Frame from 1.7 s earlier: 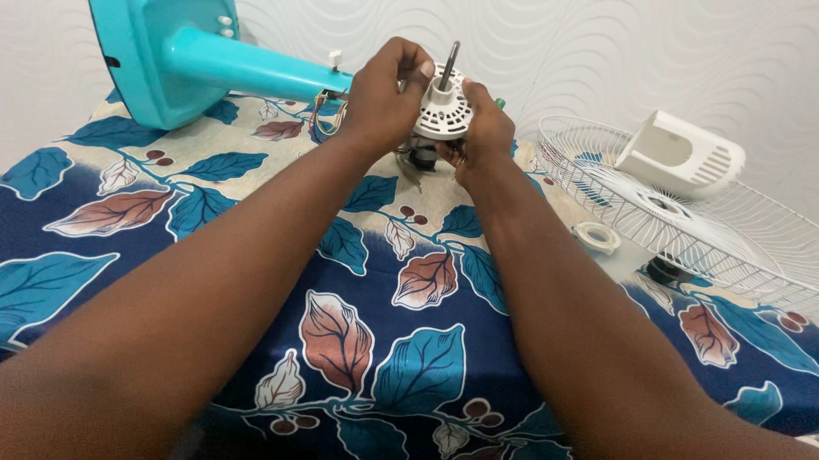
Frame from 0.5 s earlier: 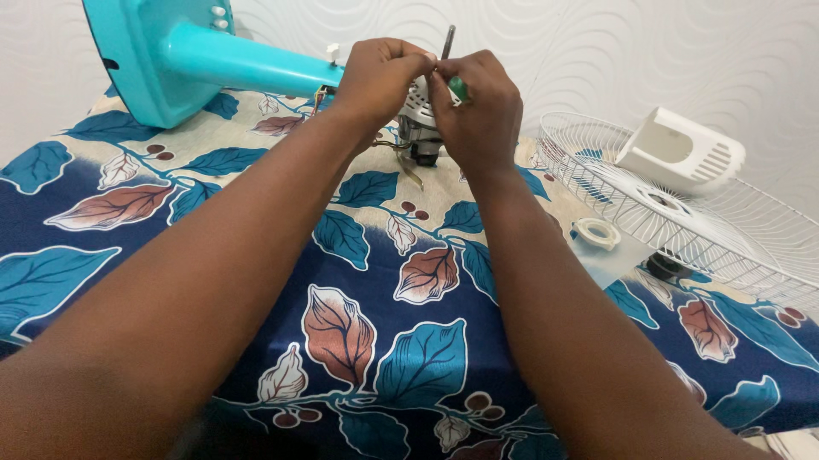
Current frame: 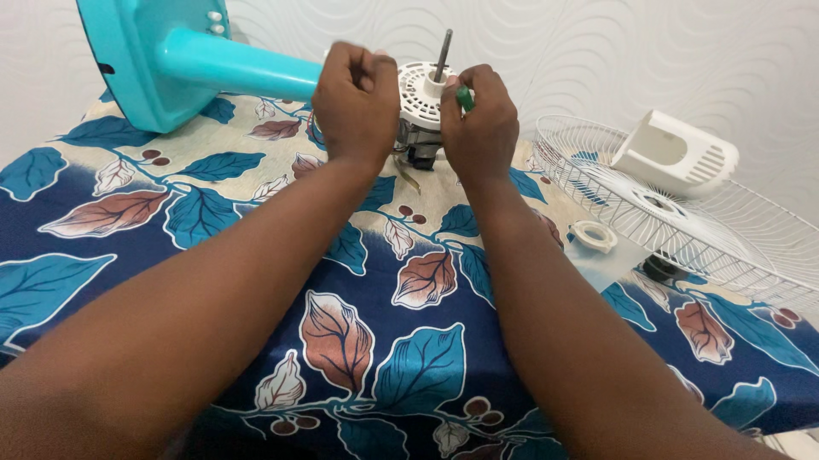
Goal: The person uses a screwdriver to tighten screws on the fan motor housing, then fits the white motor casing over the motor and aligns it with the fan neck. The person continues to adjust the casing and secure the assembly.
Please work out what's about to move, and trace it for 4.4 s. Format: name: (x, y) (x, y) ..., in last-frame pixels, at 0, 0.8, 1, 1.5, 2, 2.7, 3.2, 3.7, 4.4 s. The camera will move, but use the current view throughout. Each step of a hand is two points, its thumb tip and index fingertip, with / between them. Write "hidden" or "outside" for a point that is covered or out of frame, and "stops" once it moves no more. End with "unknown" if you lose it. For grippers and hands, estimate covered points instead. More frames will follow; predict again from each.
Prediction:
green-handled screwdriver: (465, 98) (499, 95) (499, 96) (496, 93) (483, 101) (485, 99) (486, 97) (482, 102) (504, 93)
left hand: (386, 65)/(376, 79) (401, 89)/(411, 112) (399, 92)/(409, 114) (403, 95)/(411, 113) (402, 96)/(413, 114) (404, 97)/(414, 117) (403, 97)/(413, 118) (403, 98)/(413, 116) (401, 98)/(404, 112)
right hand: (452, 79)/(460, 87) (469, 87)/(470, 77) (464, 94)/(466, 86) (460, 98)/(460, 94) (459, 99)/(460, 91) (463, 99)/(464, 91) (466, 95)/(471, 94) (462, 104)/(467, 100) (511, 54)/(502, 82)

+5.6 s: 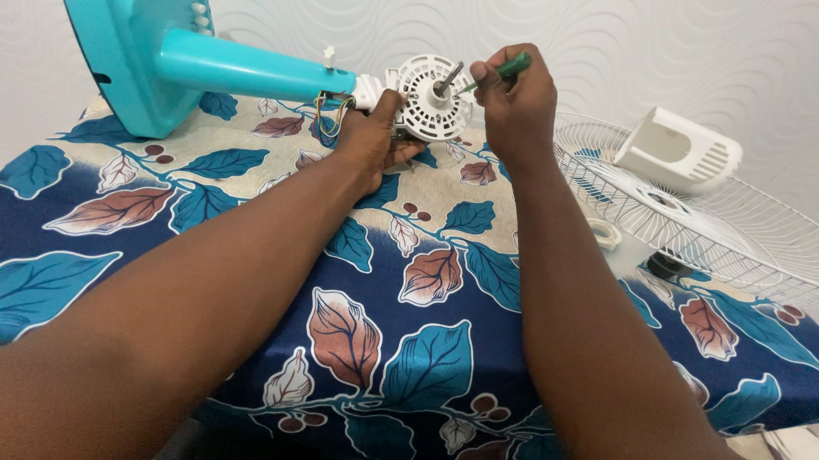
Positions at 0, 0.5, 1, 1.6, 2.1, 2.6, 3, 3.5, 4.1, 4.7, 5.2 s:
green-handled screwdriver: (495, 74) (489, 74) (489, 75) (487, 72) (492, 74) (492, 76) (491, 70) (495, 92) (499, 75) (499, 78) (494, 72)
right hand: (474, 63)/(492, 69) (471, 62)/(501, 33) (479, 59)/(504, 16) (473, 59)/(487, 48) (480, 62)/(504, 19) (476, 61)/(494, 70) (483, 65)/(487, 73) (482, 72)/(495, 102) (495, 79)/(497, 68) (494, 81)/(495, 75) (485, 74)/(489, 70)

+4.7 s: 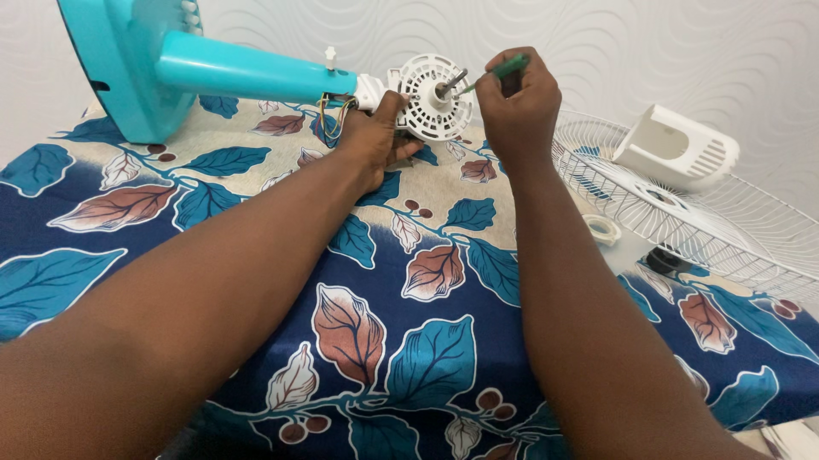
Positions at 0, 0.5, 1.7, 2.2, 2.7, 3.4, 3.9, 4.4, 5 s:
green-handled screwdriver: (495, 74) (490, 69) (496, 76) (508, 70) (492, 42) (453, 70) (453, 69) (450, 68) (445, 69)
right hand: (490, 77)/(492, 72) (482, 70)/(486, 66) (482, 70)/(492, 84) (495, 62)/(507, 74) (484, 34)/(486, 44) (443, 64)/(459, 65) (442, 59)/(458, 67) (432, 66)/(458, 35) (440, 49)/(457, 9)

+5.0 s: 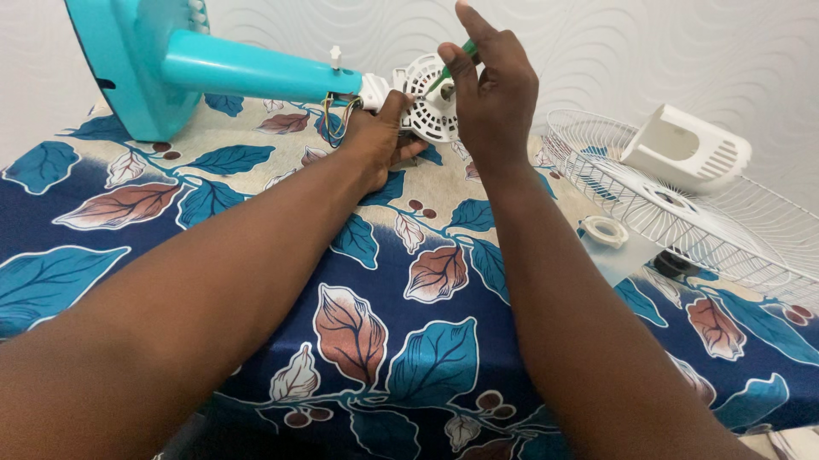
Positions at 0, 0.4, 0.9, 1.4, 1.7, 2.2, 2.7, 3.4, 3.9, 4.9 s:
green-handled screwdriver: (450, 68) (449, 68) (450, 63) (448, 60) (451, 60) (501, 62) (499, 66) (490, 57) (489, 57) (488, 73)
right hand: (446, 47)/(463, 7) (446, 47)/(457, 9) (455, 51)/(466, 0) (448, 50)/outside (440, 56)/(466, 5) (504, 48)/(536, 2) (501, 55)/(534, 9) (489, 56)/(521, 5) (481, 53)/(512, 7) (476, 67)/(508, 22)

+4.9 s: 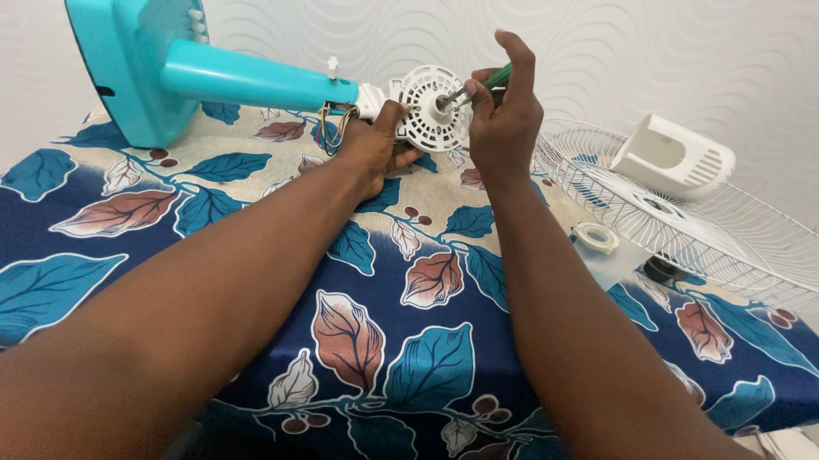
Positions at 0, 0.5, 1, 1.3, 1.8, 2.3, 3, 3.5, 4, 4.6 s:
teal table fan body with exposed motor: (241, 78) (242, 78) (239, 79) (241, 78) (246, 76) (243, 80) (262, 76) (265, 87) (265, 95) (269, 94)
green-handled screwdriver: (486, 84) (489, 89) (527, 109) (472, 130) (472, 173) (476, 183) (476, 187) (478, 192) (479, 195) (484, 197)
left hand: (407, 108)/(407, 115) (407, 107)/(409, 117) (406, 108)/(407, 116) (406, 107)/(406, 115) (406, 94)/(410, 117) (406, 96)/(408, 125) (420, 110)/(399, 155) (427, 114)/(405, 124) (494, 120)/(481, 120) (481, 134)/(473, 132)
right hand: (475, 78)/(506, 36) (476, 75)/(500, 55) (506, 103)/(540, 78) (443, 145)/(460, 110) (423, 129)/(445, 125) (462, 146)/(460, 158) (476, 135)/(468, 158) (475, 132)/(465, 151) (486, 134)/(470, 151) (549, 68)/(549, 85)

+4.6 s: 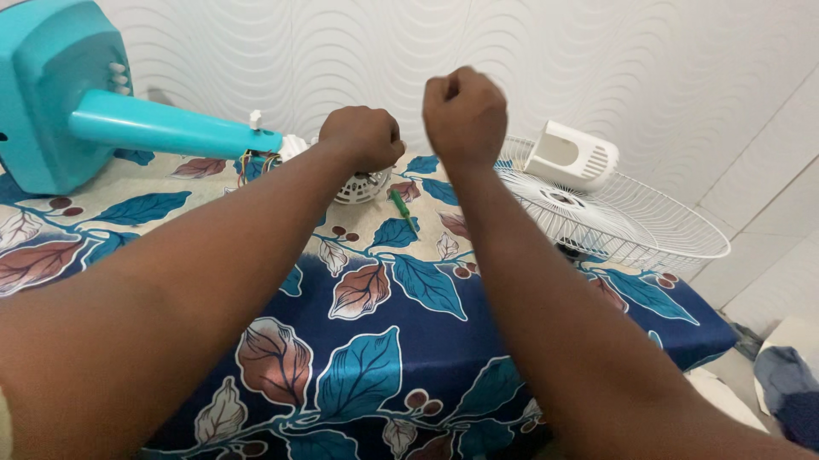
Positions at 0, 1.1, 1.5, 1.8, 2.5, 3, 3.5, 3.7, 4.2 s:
white plastic motor casing: (572, 157) (561, 155) (570, 156) (573, 154) (431, 76) (404, 111) stops
left hand: (397, 149)/(391, 147) (392, 157)/(387, 153) (394, 156)/(391, 153) (396, 153)/(392, 151) (373, 110)/(358, 88) (344, 108)/(353, 106) (334, 97)/(342, 93) (304, 99)/(315, 96) (293, 107)/(293, 111)
right hand: (446, 85)/(450, 100) (545, 167)/(562, 133) (543, 162)/(558, 142) (545, 162)/(557, 154) (439, 77)/(449, 63) (404, 133)/(418, 99) (407, 147)/(417, 123) (408, 148)/(419, 121) (408, 153)/(433, 108)

